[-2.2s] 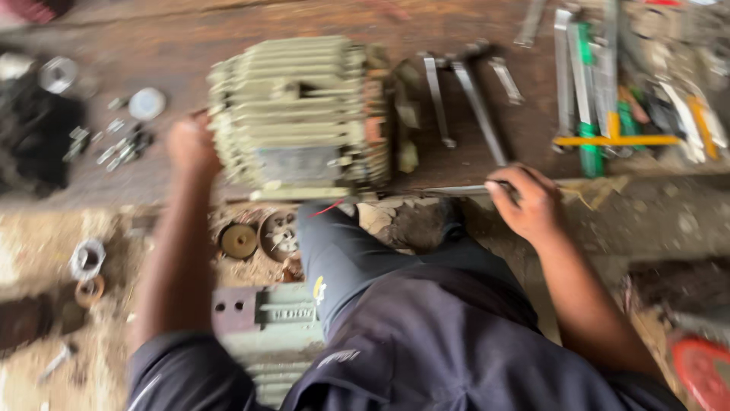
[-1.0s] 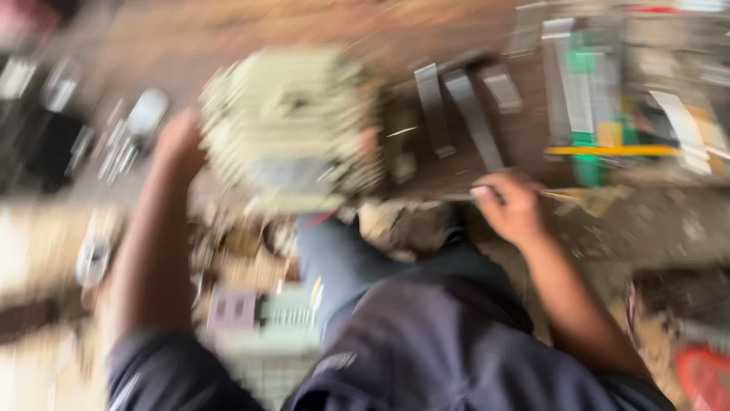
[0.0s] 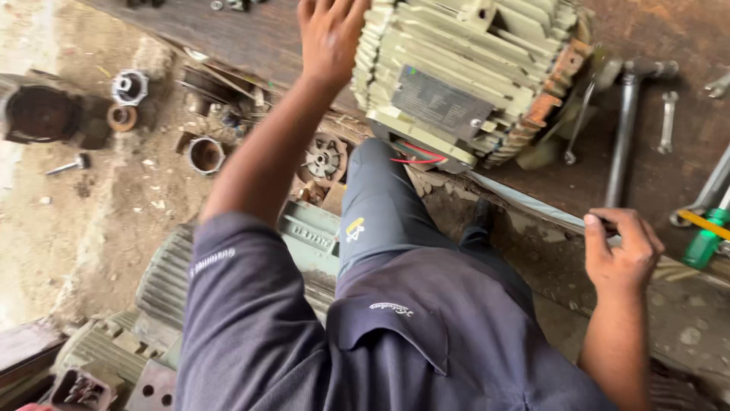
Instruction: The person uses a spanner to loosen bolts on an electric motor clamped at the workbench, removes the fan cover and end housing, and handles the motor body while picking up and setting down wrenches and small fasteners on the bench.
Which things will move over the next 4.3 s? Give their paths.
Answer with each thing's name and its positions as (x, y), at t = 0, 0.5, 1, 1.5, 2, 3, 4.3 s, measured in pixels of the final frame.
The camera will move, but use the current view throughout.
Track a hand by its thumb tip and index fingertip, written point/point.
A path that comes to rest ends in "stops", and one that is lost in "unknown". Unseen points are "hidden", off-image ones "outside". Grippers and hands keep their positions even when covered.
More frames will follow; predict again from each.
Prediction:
left hand: (366, 30)/(364, 6) (374, 26)/(367, 17) (366, 22)/(363, 12) (341, 51)/(352, 16) (355, 21)/(347, 8) (339, 61)/(347, 12) (352, 23)/(353, 7)
right hand: (593, 217)/(598, 220) (587, 210)/(592, 212) (586, 212)/(593, 212) (608, 225)/(615, 223) (597, 213)/(603, 212) (602, 214)/(607, 215) (589, 208)/(596, 207)

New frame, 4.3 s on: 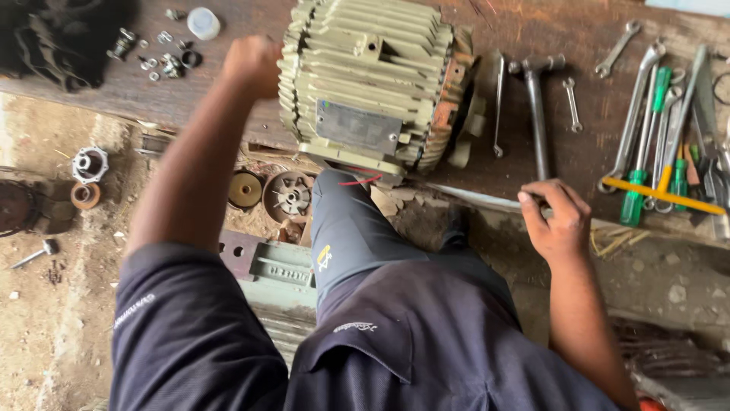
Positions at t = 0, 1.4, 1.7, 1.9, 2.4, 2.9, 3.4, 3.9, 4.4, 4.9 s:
left hand: (285, 70)/(282, 55) (283, 62)/(281, 46) (279, 68)/(281, 53) (286, 68)/(278, 60) (256, 99)/(272, 65) (364, 174)/(335, 95) (374, 171)/(341, 84) (366, 161)/(332, 94) (343, 128)/(322, 95) (347, 130)/(327, 98)
right hand: (524, 192)/(528, 190) (425, 147)/(454, 107) (426, 149)/(450, 114) (429, 145)/(447, 112) (431, 142)/(450, 112) (425, 159)/(449, 109) (413, 159)/(446, 101) (476, 147)/(500, 105) (461, 128)/(481, 94) (469, 125)/(483, 98)

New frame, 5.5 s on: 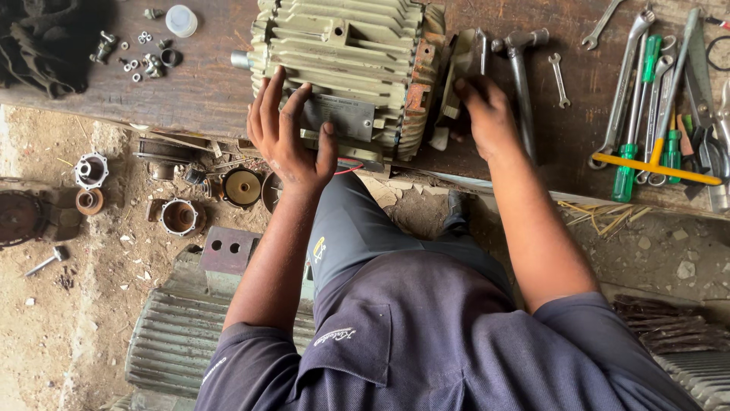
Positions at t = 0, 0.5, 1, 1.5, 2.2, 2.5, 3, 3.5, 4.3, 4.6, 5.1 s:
pale green finned electric motor: (344, 73) (343, 74) (341, 68) (327, 51) (334, 75) (334, 75) (334, 75) (334, 75) (342, 57) (341, 55) (350, 60)
long steel offset ring spanner: (484, 59) (484, 59) (484, 59) (484, 59) (490, 120) (527, 115) (422, 73) (419, 57) (400, 36) (406, 32) (414, 34)
left hand: (326, 120)/(304, 86) (321, 123)/(300, 88) (299, 128)/(254, 114) (238, 38)/outside (348, 172)/(332, 140) (383, 167)/(371, 128) (354, 127)/(349, 113) (339, 101)/(314, 73) (341, 100)/(327, 60) stops
right hand: (463, 86)/(458, 87) (457, 119)/(462, 107) (397, 21)/outside (423, 52)/(431, 19) (510, 139)/(495, 129) (529, 109)/(526, 106) (461, 47)/(449, 50) (467, 26)/(456, 35) outside/(480, 4) outside outside

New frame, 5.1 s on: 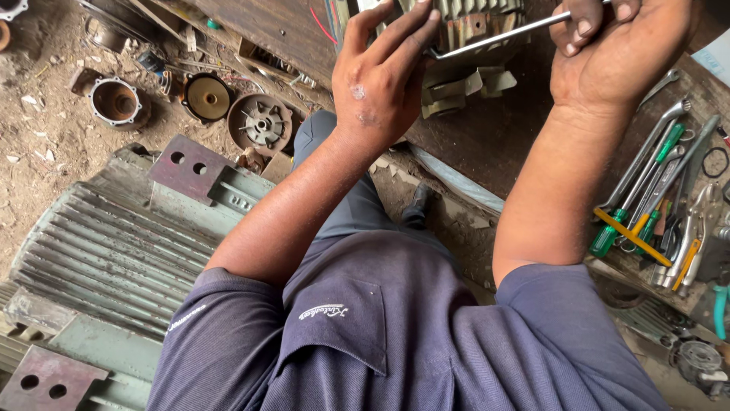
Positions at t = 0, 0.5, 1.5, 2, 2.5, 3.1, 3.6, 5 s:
pale green finned electric motor: (456, 25) (461, 37) (428, 16) (428, 16) outside outside outside outside
long steel offset ring spanner: (527, 29) (478, 32) (390, 112) (580, 170) (534, 80) (516, 54) (518, 44) hidden
left hand: (424, 61)/(436, 14) (418, 64)/(429, 26) (376, 168)/(374, 148) (486, 156)/(488, 136) (496, 51)/(501, 40) (471, 49)/(485, 20) (473, 33)/(480, 18) (454, 32)/(475, 15)
right hand: outside/(623, 31) outside/(516, 17) (316, 156)/(319, 150) (650, 186)/(629, 172) (554, 90)/(559, 85) (539, 58)/(544, 50) (577, 36)/(571, 57) unknown

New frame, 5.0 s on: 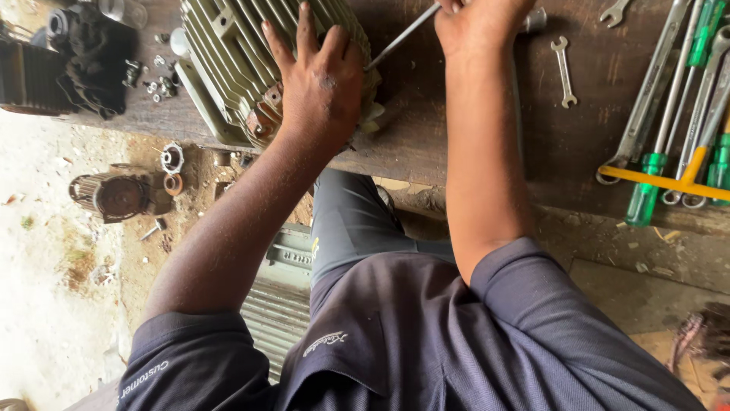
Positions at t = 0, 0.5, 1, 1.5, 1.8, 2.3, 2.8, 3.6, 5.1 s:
pale green finned electric motor: (269, 63) (267, 54) (267, 54) (267, 54) (265, 54) (270, 52) (266, 55) (342, 86) (342, 86)
long steel offset ring spanner: hidden hidden hidden (438, 31) (441, 13) (429, 18) (382, 26) (432, 152) (309, 182)
left hand: (335, 68)/(346, 43) (298, 121)/(272, 102) (256, 205)/(227, 178) (339, 145)/(317, 104) (366, 74)/(353, 34) (360, 71)/(346, 27) (353, 67)/(341, 33) (325, 218)/(324, 190) (324, 141)/(308, 142)

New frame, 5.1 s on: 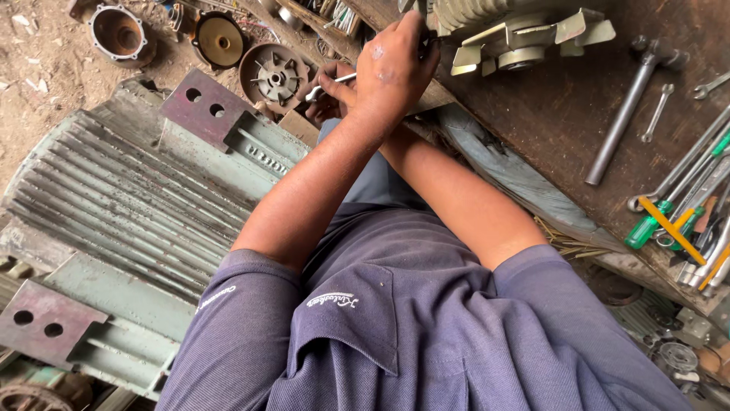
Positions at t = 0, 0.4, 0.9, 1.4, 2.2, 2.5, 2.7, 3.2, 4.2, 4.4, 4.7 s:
long steel offset ring spanner: (348, 78) (338, 72) (323, 69) (324, 68) (339, 69) (334, 77) hidden hidden (353, 121) (361, 136) (428, 98)
left hand: (436, 43)/(415, 32) (434, 48)/(412, 31) (428, 48)/(409, 15) (420, 50)/(399, 18) (420, 61)/(403, 28) (421, 63)/(405, 25) (419, 64)/(408, 22) (422, 57)/(410, 15) (405, 64)/(389, 43) (396, 60)/(393, 56) (404, 61)/(408, 58)
right hand: (325, 79)/(321, 78) (317, 69)/(310, 67) (314, 53)/(300, 74) (307, 51)/(298, 74) (306, 61)/(300, 91) (313, 72)/(298, 67) (328, 69)/(316, 60) (373, 70)/(369, 53) (371, 132)/(365, 111) (372, 129)/(365, 119) (410, 94)/(414, 91)

